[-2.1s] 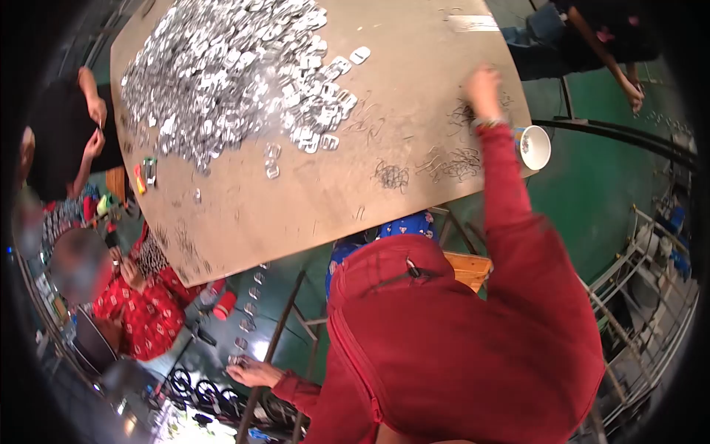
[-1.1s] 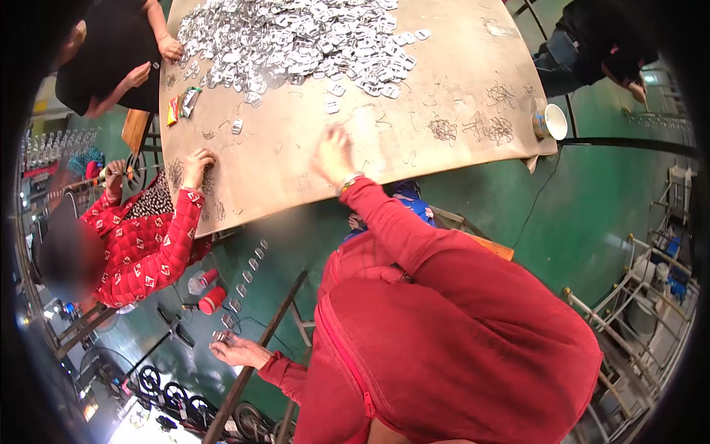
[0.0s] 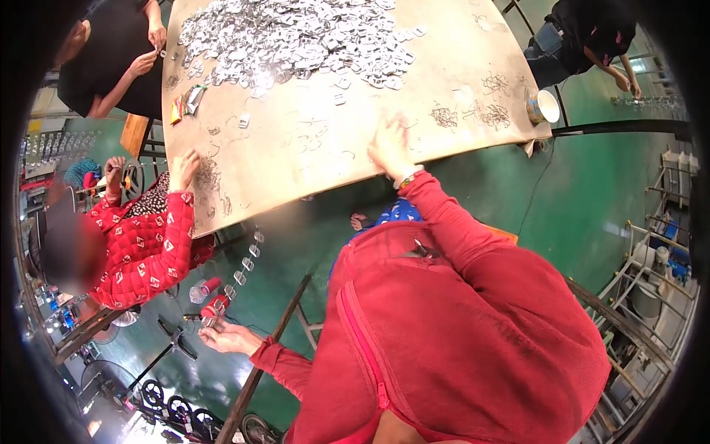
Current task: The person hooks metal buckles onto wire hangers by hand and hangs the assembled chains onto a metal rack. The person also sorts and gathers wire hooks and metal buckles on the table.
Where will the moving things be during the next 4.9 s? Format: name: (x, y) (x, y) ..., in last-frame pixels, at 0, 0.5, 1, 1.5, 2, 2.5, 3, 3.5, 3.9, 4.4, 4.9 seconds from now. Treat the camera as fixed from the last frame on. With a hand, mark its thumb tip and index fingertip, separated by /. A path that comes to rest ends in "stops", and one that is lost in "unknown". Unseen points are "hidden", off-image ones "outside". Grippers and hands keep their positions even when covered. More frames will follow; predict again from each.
chain of hooked metal buckles: (237, 280) (250, 300) (246, 282) (253, 290) (265, 289) (247, 268) (269, 259) (292, 261) (310, 291) (335, 278) (378, 249)
silver metal buckle: hidden hidden hidden hidden hidden hidden hidden hidden (402, 74) (351, 181) (367, 246)
left hand: (202, 329)/(200, 326) (199, 333)/(198, 331) (206, 337)/(205, 335) (215, 335)/(212, 335) (221, 339)/(219, 336) (206, 319)/(203, 316) (221, 311)/(217, 312) (262, 310)/(256, 311) (304, 303)/(299, 303) (348, 257)/(344, 256) (381, 252)/(377, 255)
right hand: (367, 144)/(379, 112) (361, 138)/(366, 118) (397, 80)/(403, 74) (405, 77)/(407, 71) (343, 92)/(344, 97) (441, 86)/(432, 71) (458, 82)/(448, 67) (390, 78)/(391, 68) (398, 77)/(406, 68) (351, 175)/(348, 171) (376, 242)/(369, 239)

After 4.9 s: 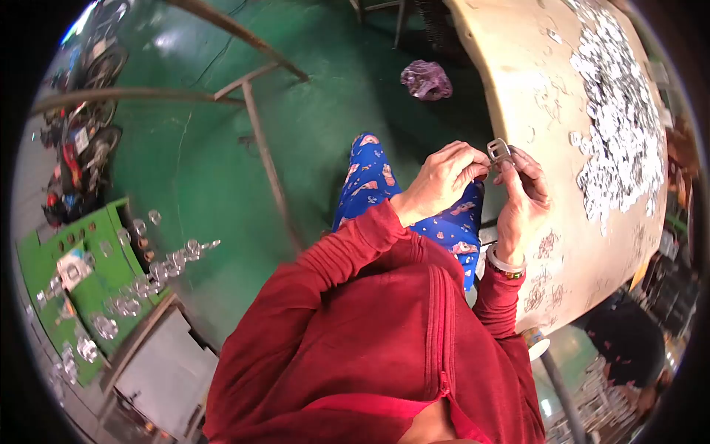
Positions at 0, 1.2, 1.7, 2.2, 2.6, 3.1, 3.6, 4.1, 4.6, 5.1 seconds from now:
chain of hooked metal buckles: (491, 164) (370, 66) (393, 77) (402, 76) (407, 83) (460, 97) (448, 187) (466, 201) (469, 188) (488, 200)
few thin wire hooks: hidden hidden hidden hidden (377, 83) (431, 13) (552, 183) hidden hidden hidden
left hand: (483, 168)/(482, 162) (350, 72)/(352, 68) (366, 58)/(366, 57) (367, 48)/(367, 45) (380, 86)/(376, 87) (431, 26)/(434, 27) (553, 182)/(554, 177) (550, 162)/(553, 159) (476, 161)/(478, 153) (486, 169)/(487, 168)
right hand: (505, 163)/(513, 154) (383, 56)/(379, 56) (405, 56)/(401, 61) (420, 47)/(415, 50) (422, 69)/(419, 71) (451, 118)/(448, 114) (445, 183)/(439, 173) (470, 186)/(467, 176) (487, 170)/(489, 158) (565, 192)/(559, 185)

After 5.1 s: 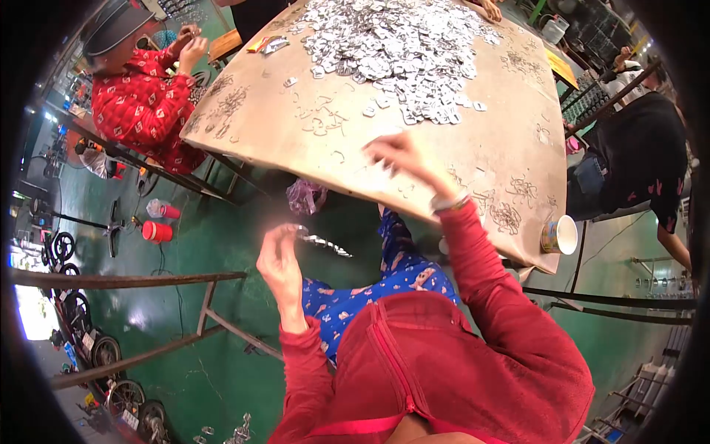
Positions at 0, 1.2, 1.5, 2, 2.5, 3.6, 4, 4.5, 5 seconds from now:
chain of hooked metal buckles: (322, 242) (352, 245) (346, 216) (333, 210) (333, 216) (314, 252) (336, 232) (344, 216) (359, 205)
silver metal buckle: (369, 111) (341, 210) (343, 206) (325, 188) hidden hidden hidden hidden hidden
silver metal buckle: hidden hidden hidden hidden hidden (401, 108) (320, 199) (342, 215) (350, 214)
left hand: (289, 232)/(291, 229) (347, 228)/(343, 225) (313, 178)/(312, 171) (322, 119)/(322, 113) (323, 178)/(315, 172) (287, 191)/(285, 185) (324, 212)/(325, 209) (314, 163)/(314, 162) (336, 106)/(335, 106)
right hand: (375, 150)/(372, 152) (360, 214)/(352, 201) (361, 213)/(355, 204) (338, 184)/(330, 171) (334, 176)/(329, 167) (413, 101)/(409, 99) (336, 201)/(331, 193) (358, 219)/(354, 210) (366, 218)/(362, 212)

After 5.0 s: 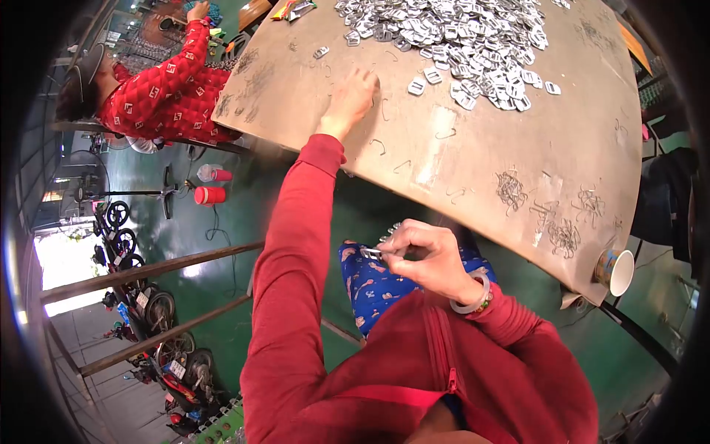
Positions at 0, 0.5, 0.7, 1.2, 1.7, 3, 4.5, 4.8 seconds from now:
chain of hooked metal buckles: (384, 242) (460, 280) (471, 294) (427, 267) (446, 244) (416, 246) (428, 252) (440, 270)
silver metal buckle: (373, 253) (381, 305) (397, 308) (386, 301) (383, 282) (380, 272) (380, 274) hidden
left hand: (372, 86)/(372, 85) (453, 120)/(454, 118) (523, 189)/(524, 186) (492, 155)/(487, 149) (392, 115)/(385, 105) (377, 103)/(363, 90) (385, 92)/(383, 87) (546, 211)/(547, 205)
right hand: (391, 258)/(387, 253) (400, 311)/(390, 303) (411, 315)/(400, 306) (405, 305)/(400, 301) (406, 302)/(397, 294) (395, 277)/(390, 273) (395, 281)/(388, 275) (392, 296)/(384, 276)

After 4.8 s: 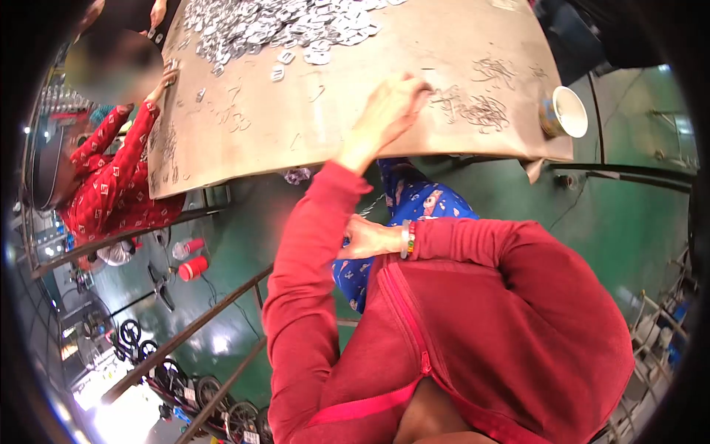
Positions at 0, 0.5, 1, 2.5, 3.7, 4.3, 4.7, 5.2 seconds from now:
chain of hooked metal buckles: (368, 209) hidden hidden (291, 216) outside outside outside outside
left hand: (426, 93)/(426, 88) (361, 80)/(355, 74) (396, 96)/(396, 79) (229, 119)/(228, 116) outside unknown
right hand: (336, 255)/(320, 241) (331, 249)/(322, 244) (338, 247)/(327, 238) (300, 208)/(292, 204) (187, 281)/(186, 274) (280, 190)/(279, 193) (281, 192)/(279, 192) (280, 197)/(277, 197)

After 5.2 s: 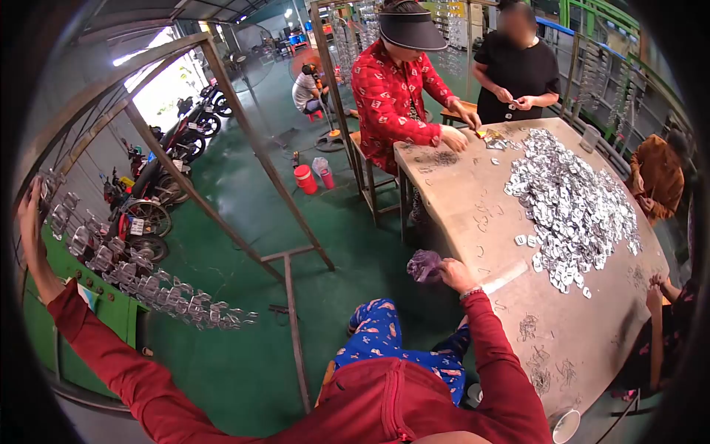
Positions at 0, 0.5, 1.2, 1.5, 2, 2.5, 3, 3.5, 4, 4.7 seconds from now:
silver metal buckle: hidden hidden (520, 238) (520, 238) (517, 235) (491, 266) (472, 280) (465, 278) (476, 290) (480, 290)
silver metal buckle: hidden hidden hidden hidden hidden hidden hidden (539, 265) (518, 268) (487, 288)
small wire hook: hidden hidden hidden (488, 216) (467, 262) (460, 268) (468, 275) (463, 267) hidden hidden
left hand: (38, 181)/(38, 179) (237, 289)/(225, 274) (480, 204)/(481, 202) (487, 217)/(487, 215) (466, 261)/(465, 261) (455, 268)/(456, 267) (465, 274)/(467, 272) (464, 274)/(464, 273) (475, 286)/(475, 285) (465, 288)/(466, 274)
right hand: (441, 271)/(439, 268) (435, 281)/(432, 265) (555, 322)/(561, 311) (546, 285)/(548, 274) (513, 240)/(519, 235) (492, 270)/(495, 262) (469, 285)/(475, 282) (534, 268)/(532, 266) (525, 272)/(527, 267) (490, 294)/(494, 285)

